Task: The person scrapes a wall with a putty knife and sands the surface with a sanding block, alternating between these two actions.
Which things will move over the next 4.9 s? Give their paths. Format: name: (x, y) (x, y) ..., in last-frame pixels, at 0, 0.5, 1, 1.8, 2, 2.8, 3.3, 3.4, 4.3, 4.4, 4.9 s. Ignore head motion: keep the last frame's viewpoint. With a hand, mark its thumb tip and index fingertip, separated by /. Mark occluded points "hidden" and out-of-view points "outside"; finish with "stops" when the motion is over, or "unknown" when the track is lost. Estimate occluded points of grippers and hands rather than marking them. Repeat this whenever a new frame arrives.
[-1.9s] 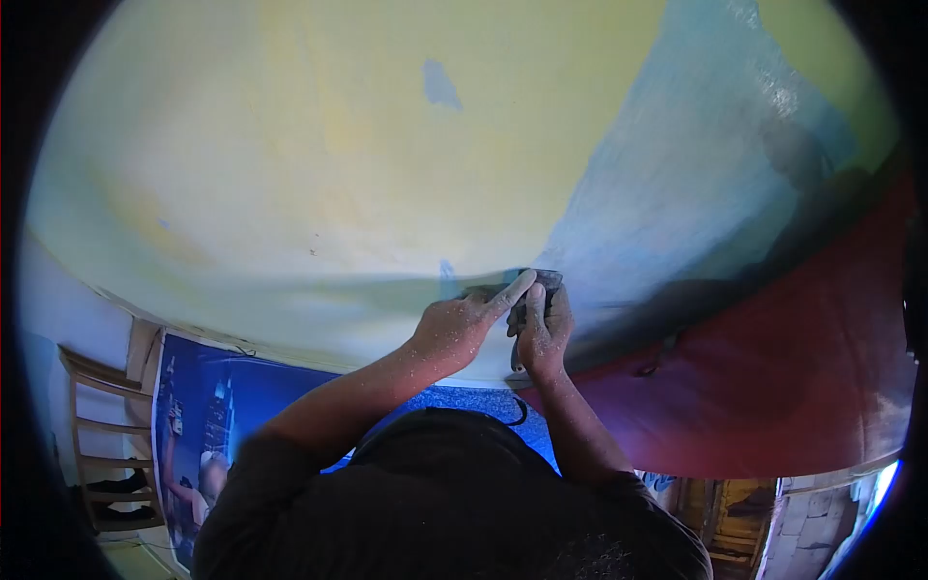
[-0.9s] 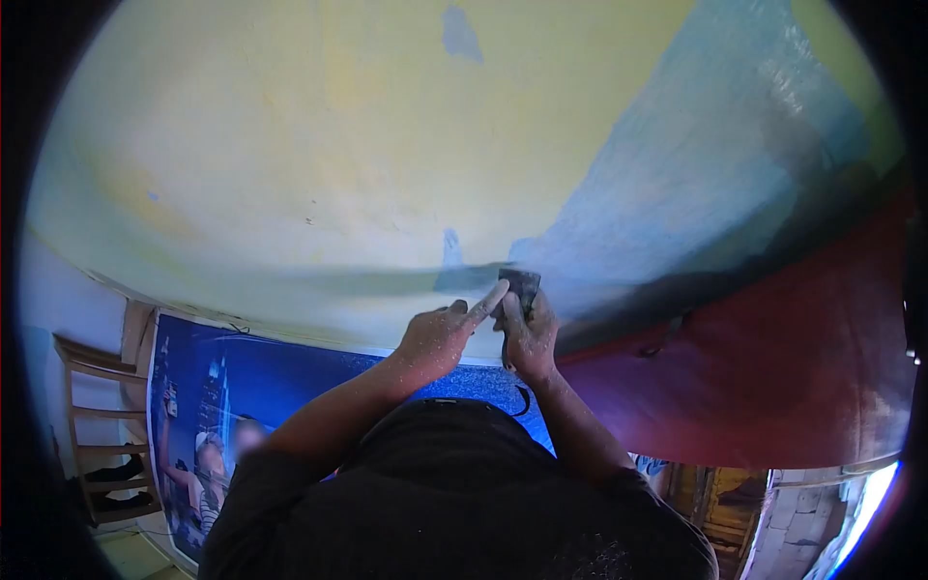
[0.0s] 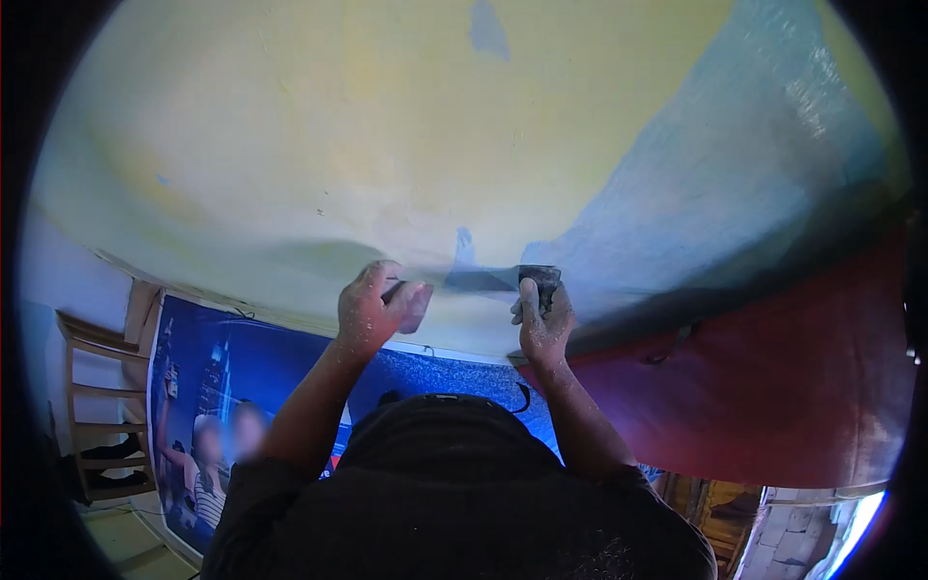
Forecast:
dark piece of sandpaper: (412, 306) (398, 276) stops
left hand: (415, 286)/(396, 269) (404, 262)/(375, 249) (403, 251)/(373, 248) stops
right hand: (526, 282)/(527, 284) (523, 279)/(525, 280) (524, 278)/(524, 281) (521, 274)/(522, 278) (523, 272)/(524, 275) stops

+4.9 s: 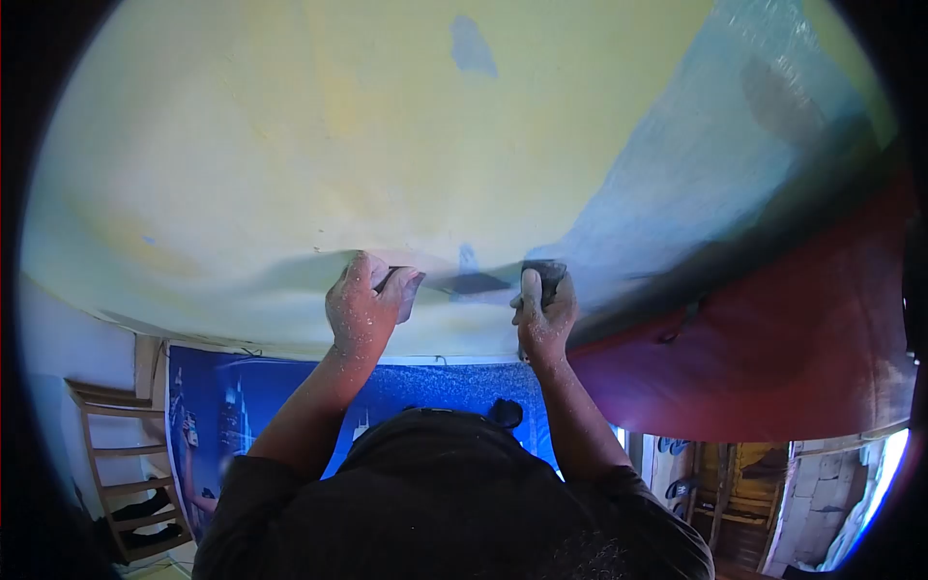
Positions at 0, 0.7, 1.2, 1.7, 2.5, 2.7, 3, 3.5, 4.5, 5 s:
right hand: (529, 268)/(530, 272) (532, 261)/(532, 264) (533, 267)/(533, 268) (535, 259)/(533, 260) (531, 260)/(531, 261) (529, 262)/(529, 263) (529, 261)/(528, 262) (532, 257)/(529, 256) stops

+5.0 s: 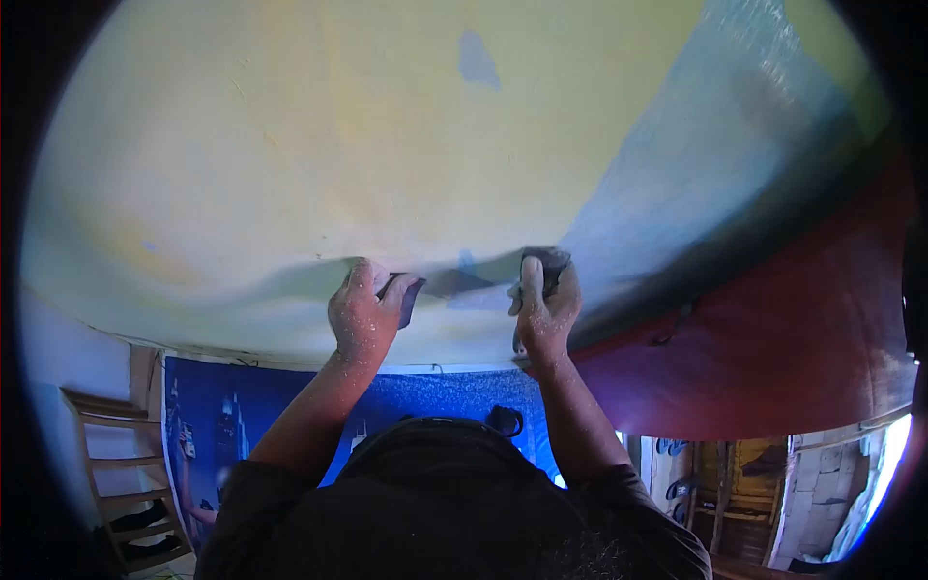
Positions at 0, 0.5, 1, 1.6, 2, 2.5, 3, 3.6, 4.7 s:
dark piece of sandpaper: (409, 297) (407, 297) (406, 296) (412, 301) (492, 334) (487, 318) (489, 320) stops
left hand: (411, 277)/(381, 278) (411, 276)/(381, 275) (412, 278)/(383, 278) (415, 280)/(387, 278) (489, 336)/(518, 270) (484, 316)/(523, 256) (485, 319)/(523, 255) stops

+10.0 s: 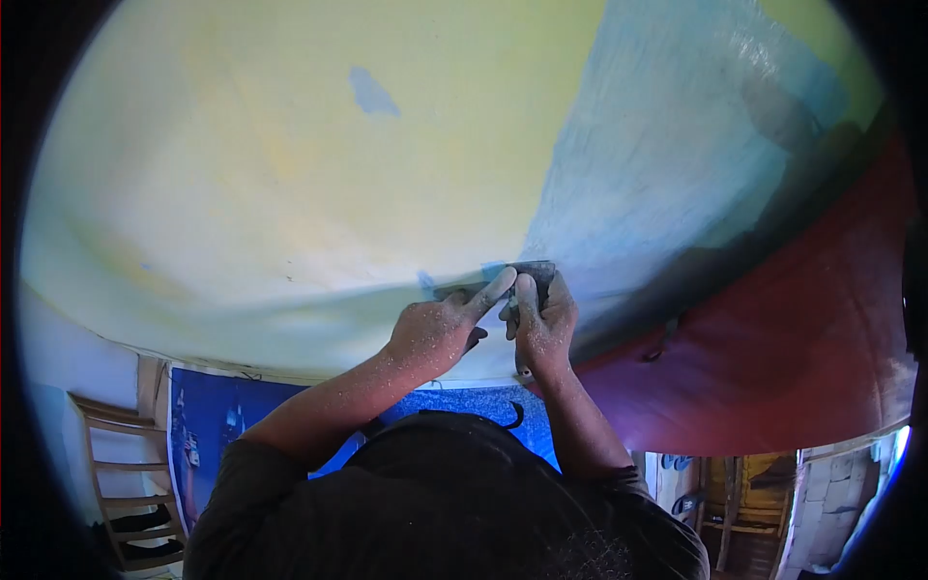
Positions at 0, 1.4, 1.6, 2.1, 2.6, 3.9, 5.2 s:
metal putty knife: (532, 284) (532, 281) (534, 281) (531, 282) (529, 284) (514, 315) (508, 310)
dark piece of sandpaper: (476, 336) (479, 336) (479, 334) (478, 335) (473, 339) (456, 366) (460, 352)
left hand: (475, 339)/(501, 272) (474, 339)/(496, 272) (478, 337)/(499, 269) (477, 331)/(500, 266) (476, 330)/(499, 266) (461, 355)/(476, 287) (462, 351)/(483, 299)
right hand: (521, 276)/(514, 277) (522, 277)/(513, 278) (523, 276)/(514, 278) (519, 273)/(511, 273) (516, 273)/(509, 272) (506, 313)/(501, 302) (499, 306)/(493, 304)

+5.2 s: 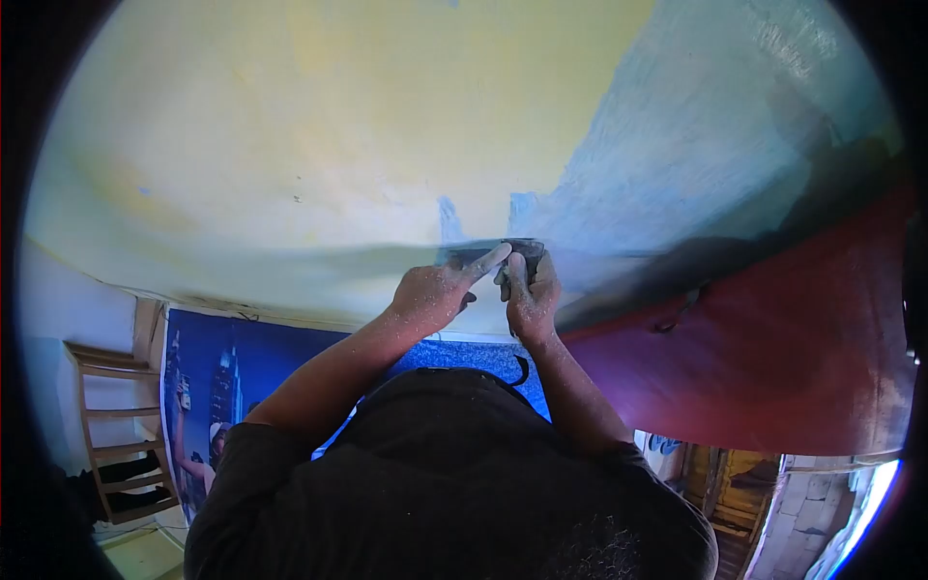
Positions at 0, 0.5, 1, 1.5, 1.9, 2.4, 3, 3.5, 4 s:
left hand: (469, 300)/(498, 246) (471, 300)/(503, 246) (471, 297)/(503, 247) (475, 294)/(507, 242) (474, 297)/(504, 241) (472, 298)/(502, 241) (478, 293)/(510, 234) stops

